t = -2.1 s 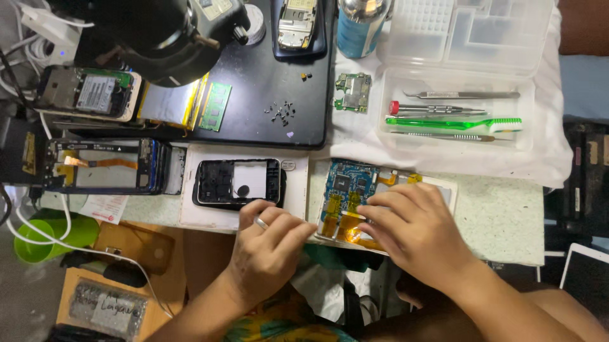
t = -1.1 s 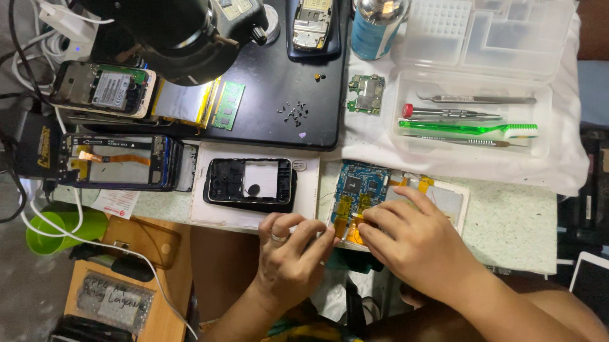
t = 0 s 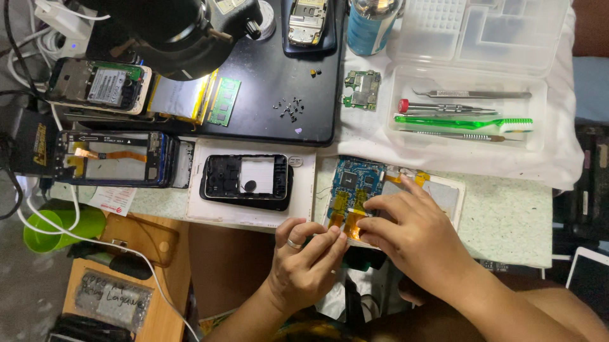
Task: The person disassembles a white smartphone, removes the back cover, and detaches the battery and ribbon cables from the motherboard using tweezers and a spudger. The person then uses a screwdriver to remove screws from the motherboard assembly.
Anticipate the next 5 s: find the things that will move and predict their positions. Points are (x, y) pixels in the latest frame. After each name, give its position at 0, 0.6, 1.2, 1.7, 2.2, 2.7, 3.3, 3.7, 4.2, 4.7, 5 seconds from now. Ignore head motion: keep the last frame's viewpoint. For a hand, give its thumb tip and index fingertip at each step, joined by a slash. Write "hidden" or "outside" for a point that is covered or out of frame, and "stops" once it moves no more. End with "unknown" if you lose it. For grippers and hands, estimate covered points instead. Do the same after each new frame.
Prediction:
curved metal tweezers: (474, 94) (474, 94) (474, 94) (474, 94) (474, 94) (474, 94) (412, 147) (366, 187) (303, 242) (326, 252) (329, 246)
red-capped precision screwdriver: (443, 107) (443, 107) (443, 107) (443, 107) (443, 107) (483, 98) (476, 96) (453, 84) stops
opened white phone with blue motherboard: (397, 205) (397, 207) (398, 207) (398, 207) (402, 208) (412, 206) (400, 210) stops
left hand: (344, 248)/(344, 233) (345, 250)/(345, 235) (340, 250)/(345, 235) (344, 246)/(346, 233) (372, 180)/(377, 171) (459, 89)/(467, 86) (461, 79)/(465, 81) (394, 137)/(390, 121) (314, 233)/(323, 224) (328, 260)/(336, 245) (325, 263)/(335, 247)
right hand: (367, 237)/(367, 222) (369, 240)/(364, 225) (370, 231)/(369, 220) (381, 215)/(373, 199) (384, 217)/(376, 210) (363, 249)/(361, 232) (385, 231)/(376, 219) (383, 233)/(385, 219) (376, 247)/(376, 210) (382, 247)/(382, 212) (382, 247)/(383, 212)

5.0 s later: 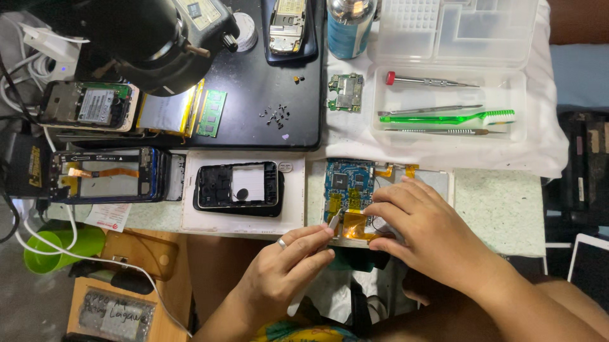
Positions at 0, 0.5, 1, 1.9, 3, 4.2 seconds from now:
curved metal tweezers: (321, 249) (310, 259) (302, 249) (314, 271) (330, 256) (320, 268)
left hand: (317, 266)/(325, 249) (316, 258)/(324, 244) (311, 252)/(319, 245) (310, 286)/(324, 260) (327, 273)/(337, 254) (330, 269)/(329, 258)
right hand: (373, 247)/(371, 211) (372, 248)/(371, 211) (370, 253)/(360, 195) (375, 235)/(365, 228) (372, 248)/(364, 237) (372, 248)/(364, 236)

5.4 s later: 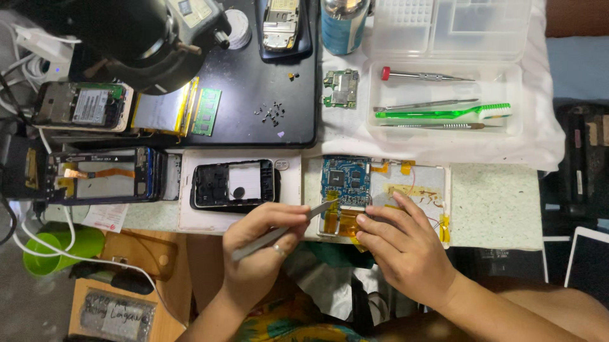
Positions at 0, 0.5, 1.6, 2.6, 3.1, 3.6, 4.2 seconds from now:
curved metal tweezers: (283, 231) (299, 260) (327, 288) (297, 272) (297, 262) (302, 265) (307, 272)
left hand: (297, 235)/(302, 219) (318, 251)/(315, 239) (340, 281)/(348, 268) (313, 255)/(312, 247) (319, 249)/(314, 237) (328, 251)/(319, 238) (332, 252)/(326, 246)
right hand: (372, 247)/(361, 234) (373, 248)/(363, 234) (366, 244)/(358, 230) (359, 239)/(356, 215) (359, 238)/(354, 222) (356, 239)/(352, 210) (356, 236)/(354, 215)

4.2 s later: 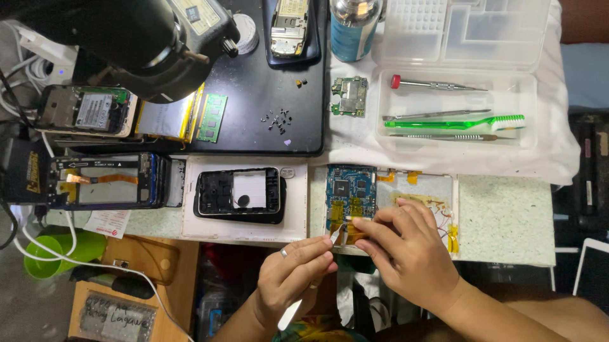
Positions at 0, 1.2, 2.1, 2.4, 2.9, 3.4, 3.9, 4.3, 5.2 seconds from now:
curved metal tweezers: (310, 279) (329, 260) (311, 282) (324, 275) (331, 279) (329, 279) (317, 275) (301, 253) (304, 215)
left hand: (335, 259)/(329, 253) (331, 274)/(335, 261) (323, 266)/(326, 253) (331, 269)/(333, 251) (338, 263)/(338, 254) (336, 268)/(338, 254) (333, 256)/(330, 252) (322, 245)/(319, 236) (333, 216)/(305, 192)
right hand: (360, 243)/(357, 222) (361, 244)/(363, 228) (359, 246)/(365, 223) (362, 247)/(367, 227) (361, 246)/(365, 226) (368, 234)/(354, 211) (365, 237)/(365, 225) (369, 237)/(356, 213) (369, 260)/(354, 243)

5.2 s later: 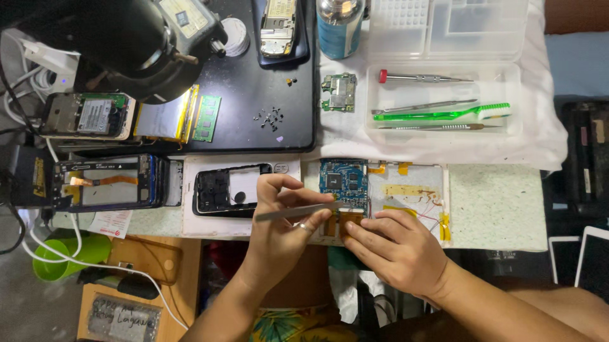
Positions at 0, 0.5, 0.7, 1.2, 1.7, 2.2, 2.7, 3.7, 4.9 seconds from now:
curved metal tweezers: (298, 211) (300, 177) (306, 172) (318, 252) (333, 251) (331, 258) (327, 266) (285, 270) (278, 261)
left hand: (326, 211)/(298, 188) (321, 185)/(301, 170) (322, 180)/(305, 163) (326, 242)/(334, 237) (334, 264)/(332, 259) (330, 267)/(320, 269) (338, 264)/(336, 256) (313, 253)/(296, 250) (301, 247)/(292, 245)
right hand: (364, 254)/(348, 238) (365, 252)/(348, 235) (365, 253)/(349, 236) (364, 251)/(351, 241) (362, 254)/(353, 239) (366, 253)/(353, 238) (367, 252)/(356, 240) (356, 237)/(355, 216) (361, 224)/(347, 211)

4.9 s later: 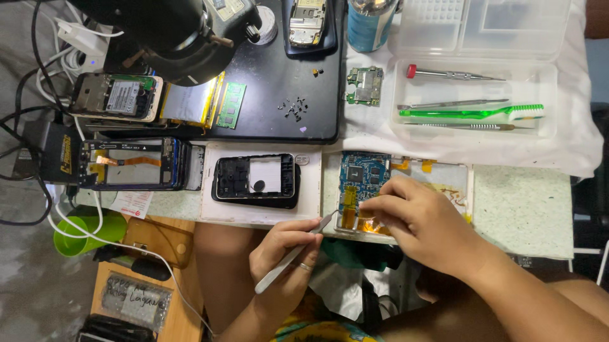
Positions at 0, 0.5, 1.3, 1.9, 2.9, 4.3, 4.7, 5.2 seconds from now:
curved metal tweezers: (295, 253) (300, 253) (310, 265) (299, 245) (302, 234) (328, 278) (302, 285) (308, 277)
strip of yellow tape: (350, 197) (350, 197) (352, 204) (350, 205) (350, 200) (353, 229) (353, 236) (354, 225)
left hand: (318, 240)/(310, 237) (324, 240)/(317, 239) (329, 246)/(325, 242) (322, 238)/(315, 236) (324, 225)/(309, 220) (333, 287)/(331, 282) (323, 272)/(313, 267) (328, 261)/(318, 259)
right hand: (379, 221)/(366, 207) (361, 232)/(360, 204) (363, 218)/(354, 194) (368, 216)/(347, 193) (362, 215)/(350, 187) (376, 225)/(348, 220) (371, 241)/(348, 222) (357, 243)/(354, 230)

